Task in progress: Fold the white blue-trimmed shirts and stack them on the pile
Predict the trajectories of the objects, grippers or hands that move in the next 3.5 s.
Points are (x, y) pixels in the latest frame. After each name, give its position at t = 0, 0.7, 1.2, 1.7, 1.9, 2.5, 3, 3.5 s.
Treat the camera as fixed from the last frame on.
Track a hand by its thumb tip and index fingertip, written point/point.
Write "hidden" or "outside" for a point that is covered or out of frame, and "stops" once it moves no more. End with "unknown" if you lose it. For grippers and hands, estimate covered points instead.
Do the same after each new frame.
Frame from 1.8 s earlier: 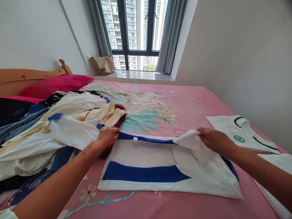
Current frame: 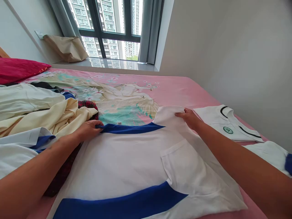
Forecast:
white shirt with blue side panels: (153, 164) (156, 181) (153, 188) (153, 180) (152, 175) (150, 171) (152, 166) (154, 170)
right hand: (175, 114)/(175, 111) (198, 159)/(191, 154) (206, 180)/(193, 173) (196, 171)/(190, 159) (193, 122)/(189, 119) (188, 143)/(188, 144) (189, 139)/(190, 139) (188, 167)/(185, 162)

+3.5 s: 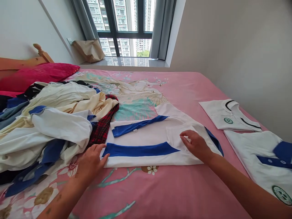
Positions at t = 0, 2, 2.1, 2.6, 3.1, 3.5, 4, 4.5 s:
white shirt with blue side panels: (159, 137) (161, 156) (160, 158) (160, 156) (164, 165) (162, 161) (165, 161) (165, 164)
left hand: (110, 153)/(108, 148) outside/(112, 197) (116, 218)/(121, 194) (119, 211)/(121, 189) outside/(154, 203) (99, 204)/(94, 186) (94, 187)/(91, 183) (90, 201)/(84, 202)
right hand: (183, 137)/(181, 135) (270, 218)/(253, 206) (258, 211)/(252, 208) (249, 205)/(243, 193) outside/(210, 205) (213, 210)/(211, 187) (205, 216)/(200, 196) outside/(204, 203)

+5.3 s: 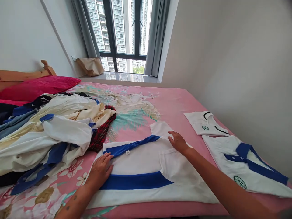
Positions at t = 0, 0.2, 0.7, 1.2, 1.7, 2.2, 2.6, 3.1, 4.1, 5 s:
white shirt with blue side panels: (153, 164) (153, 163) (152, 161) (153, 159) (153, 170) (153, 171) (158, 171) (155, 172) stops
left hand: (111, 164)/(114, 156) (112, 160)/(113, 155) (112, 159)/(113, 155) (104, 147)/(106, 145) (101, 167)/(105, 164) (98, 171)/(103, 166) (93, 177)/(95, 171) (92, 178)/(94, 175) (106, 151)/(103, 155) (114, 166)/(111, 154)
right hand: (170, 137)/(168, 132) (167, 127)/(168, 123) (168, 121)/(168, 121) (175, 115)/(173, 114) (193, 167)/(189, 160) (201, 186)/(191, 183) (154, 183)/(149, 184) (106, 165)/(105, 163) (113, 200)/(105, 200) (125, 165)/(130, 153)

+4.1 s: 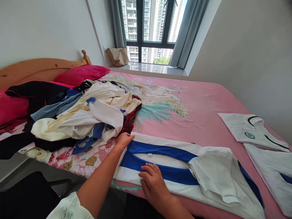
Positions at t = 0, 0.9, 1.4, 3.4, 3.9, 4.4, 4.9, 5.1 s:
white shirt with blue side panels: (182, 165) (181, 166) (183, 162) (187, 155) (177, 155) (184, 154) (186, 156) (192, 157)
left hand: (134, 135)/(131, 138) (141, 150)/(138, 138) (167, 151)/(169, 144) unknown
right hand: (145, 180)/(139, 177) (154, 152)/(158, 142) (248, 185)/(242, 177) (235, 164)/(223, 162) (227, 161)/(222, 161) (236, 160)/(236, 169) (238, 149)/(226, 148) (237, 148)/(229, 146)

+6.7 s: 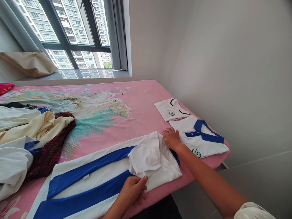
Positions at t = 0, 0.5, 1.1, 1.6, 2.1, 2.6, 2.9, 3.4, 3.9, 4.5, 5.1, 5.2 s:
white shirt with blue side panels: (120, 168) (120, 167) (121, 170) (118, 169) (119, 167) (121, 166) (121, 166) (120, 169) (120, 172) (124, 172) stops
left hand: (147, 173)/(144, 186) (132, 150)/(133, 144) (128, 157)/(129, 147) (136, 177)/(140, 171) (143, 161)/(147, 157) (155, 152)/(155, 144) (140, 168)/(142, 161) (130, 177)/(136, 176) (131, 172)/(132, 159) (117, 158)/(117, 150) (70, 171)/(78, 161) (79, 170)/(84, 160)
right hand: (163, 134)/(163, 133) (158, 132)/(160, 136) (155, 141)/(155, 134) (161, 169)/(160, 166) (162, 168)/(160, 165) (168, 176)/(166, 177) (162, 152)/(157, 149) (150, 154)/(149, 144) (137, 169)/(139, 152) (143, 150)/(148, 140) (142, 156)/(143, 145) (142, 156)/(143, 145)

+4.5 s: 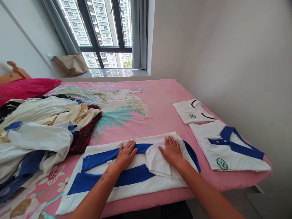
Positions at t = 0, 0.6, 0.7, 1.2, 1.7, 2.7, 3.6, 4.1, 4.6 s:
left hand: (135, 149)/(135, 142) (98, 153)/(103, 146) (104, 153)/(108, 146) (88, 150)/(92, 146) (90, 150)/(94, 147) (97, 167)/(97, 168) (132, 148)/(137, 144) (136, 150)/(137, 141) (101, 153)/(101, 145)
right hand: (160, 146)/(166, 138) (158, 152)/(160, 142) stops

